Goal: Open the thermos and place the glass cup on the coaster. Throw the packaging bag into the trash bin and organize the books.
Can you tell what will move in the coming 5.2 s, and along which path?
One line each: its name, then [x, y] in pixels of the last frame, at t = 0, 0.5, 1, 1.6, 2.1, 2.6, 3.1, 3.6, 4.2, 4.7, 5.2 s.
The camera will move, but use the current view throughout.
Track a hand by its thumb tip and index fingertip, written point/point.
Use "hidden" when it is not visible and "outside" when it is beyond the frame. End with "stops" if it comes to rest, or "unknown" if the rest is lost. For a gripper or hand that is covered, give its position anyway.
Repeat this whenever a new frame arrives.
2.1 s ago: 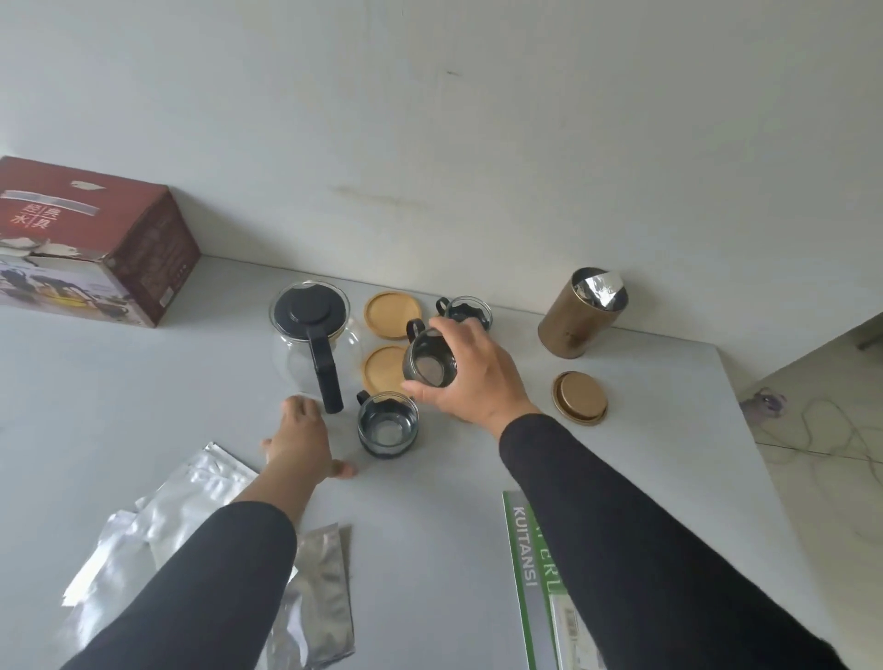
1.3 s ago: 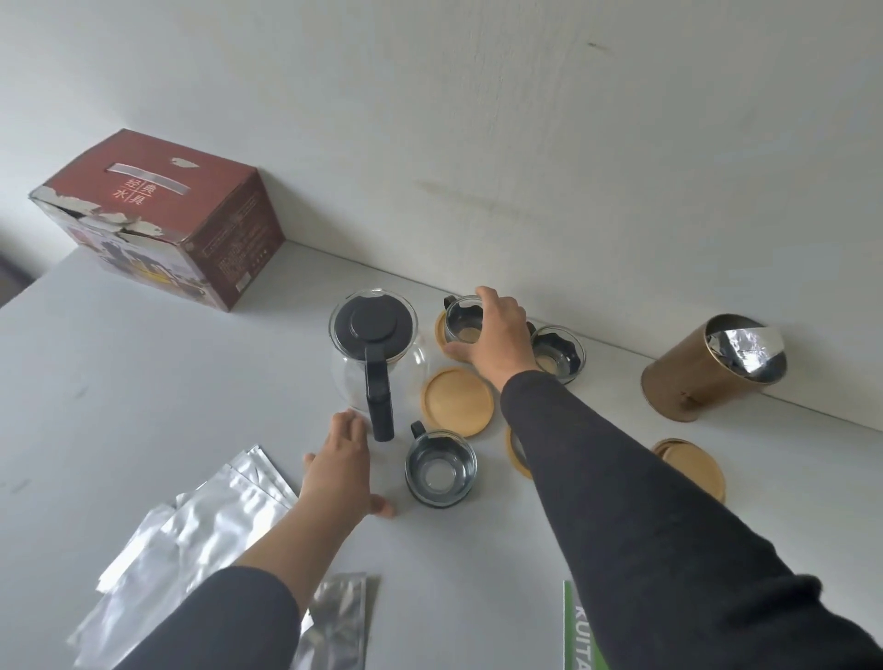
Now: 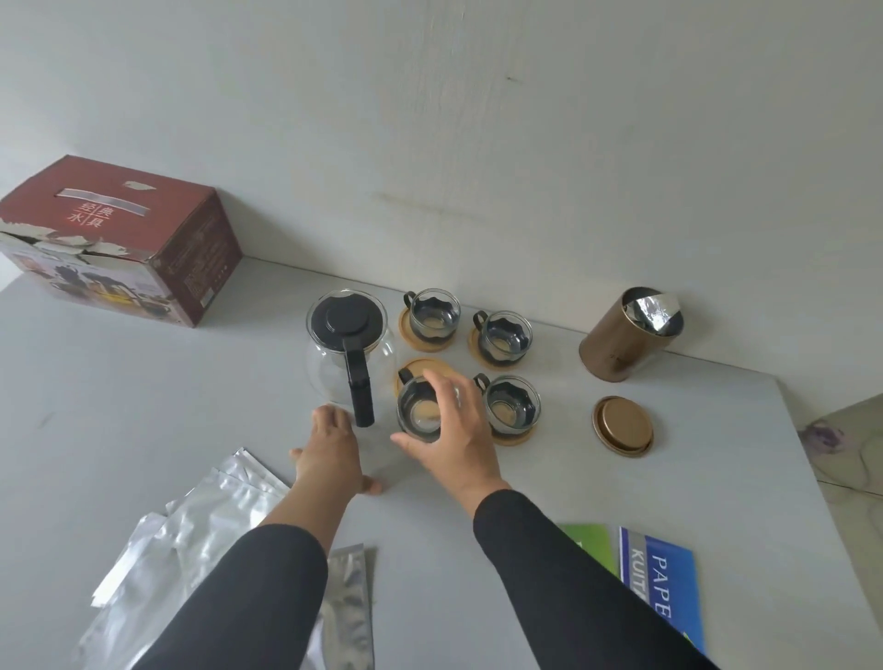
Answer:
glass cup with black handle: [426, 407] [434, 379] stops
silver foil packaging bags: [207, 566] [207, 566] [207, 566] [207, 566] [207, 566] [207, 566] [207, 566] [219, 586] [209, 589] [191, 601] [171, 623]
left hand: [382, 482]/[342, 414] [383, 479]/[338, 405] [383, 478]/[340, 402] [372, 490]/[344, 423] [275, 473]/[264, 399] [269, 530]/[256, 446] [184, 667]/[231, 487] [213, 628]/[226, 510] [207, 644]/[213, 554] [197, 663]/[183, 580] [155, 618]/[158, 558]
right hand: [394, 435]/[427, 372] [413, 403]/[430, 338] [415, 402]/[425, 339] [387, 406]/[413, 363] [341, 452]/[389, 409] [343, 489]/[391, 439] [293, 558]/[369, 500] [248, 591]/[356, 548] [213, 571]/[270, 572] [190, 595]/[254, 579] [191, 602]/[216, 586]

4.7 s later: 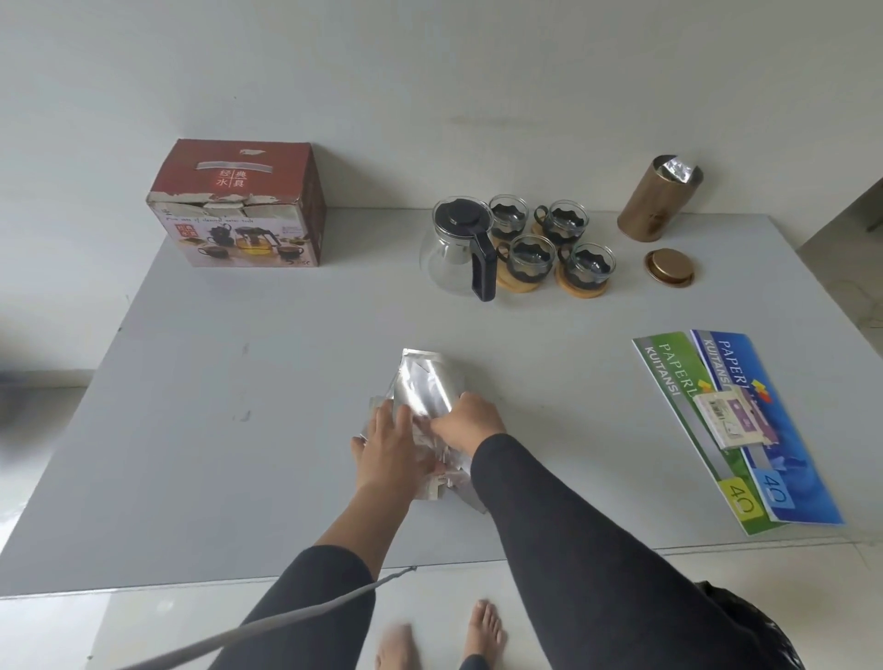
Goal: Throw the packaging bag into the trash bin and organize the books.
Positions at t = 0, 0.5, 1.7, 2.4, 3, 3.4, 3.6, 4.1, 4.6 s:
silver foil packaging bags: [429, 421] [440, 416] outside outside outside hidden hidden hidden hidden
left hand: [446, 459]/[409, 420] [424, 421]/[405, 390] outside outside [801, 649]/[793, 638] outside outside outside [857, 374]/[815, 349]
right hand: [425, 419]/[455, 411] [442, 408]/[450, 400] outside outside outside outside outside outside outside

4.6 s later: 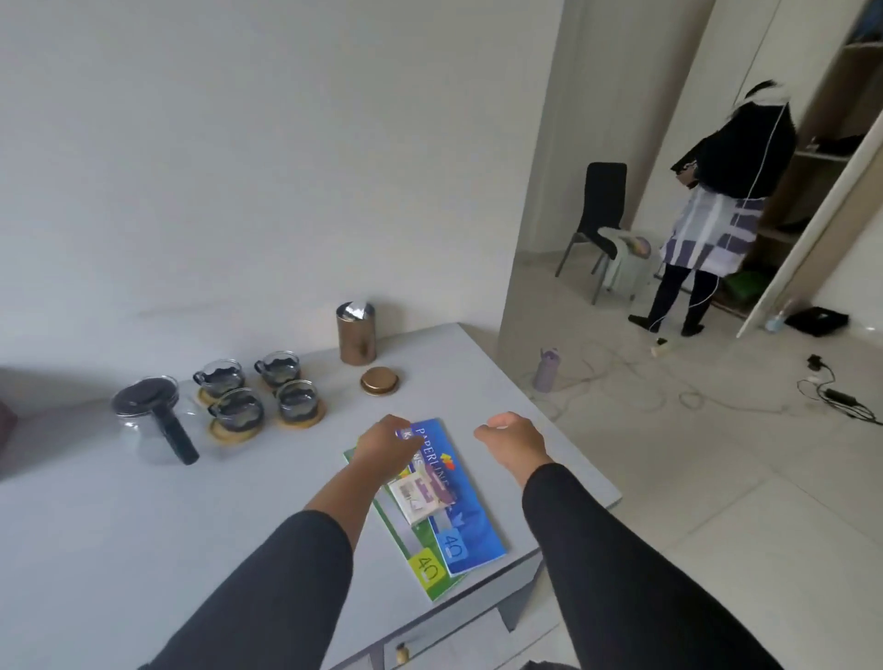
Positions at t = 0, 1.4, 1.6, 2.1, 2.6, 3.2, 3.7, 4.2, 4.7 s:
stack of blue and green receipt books with small packet: [430, 500] [413, 502] [407, 509] [400, 508] [412, 412] [436, 368] [428, 364] [429, 364] [427, 353]
left hand: [421, 435]/[409, 423] [394, 469]/[372, 473] [399, 481]/[366, 483] [400, 478]/[371, 483] [411, 384]/[389, 386] [428, 344]/[419, 353] [409, 339]/[407, 348] [401, 336]/[390, 343] [403, 317]/[399, 328]
right hand: [479, 431]/[487, 423] [407, 459]/[414, 463] [395, 465]/[402, 470] [389, 472]/[398, 471] [403, 397]/[412, 402] [430, 355]/[437, 357] [425, 340]/[425, 350] [418, 330]/[422, 339] [419, 312]/[422, 318]

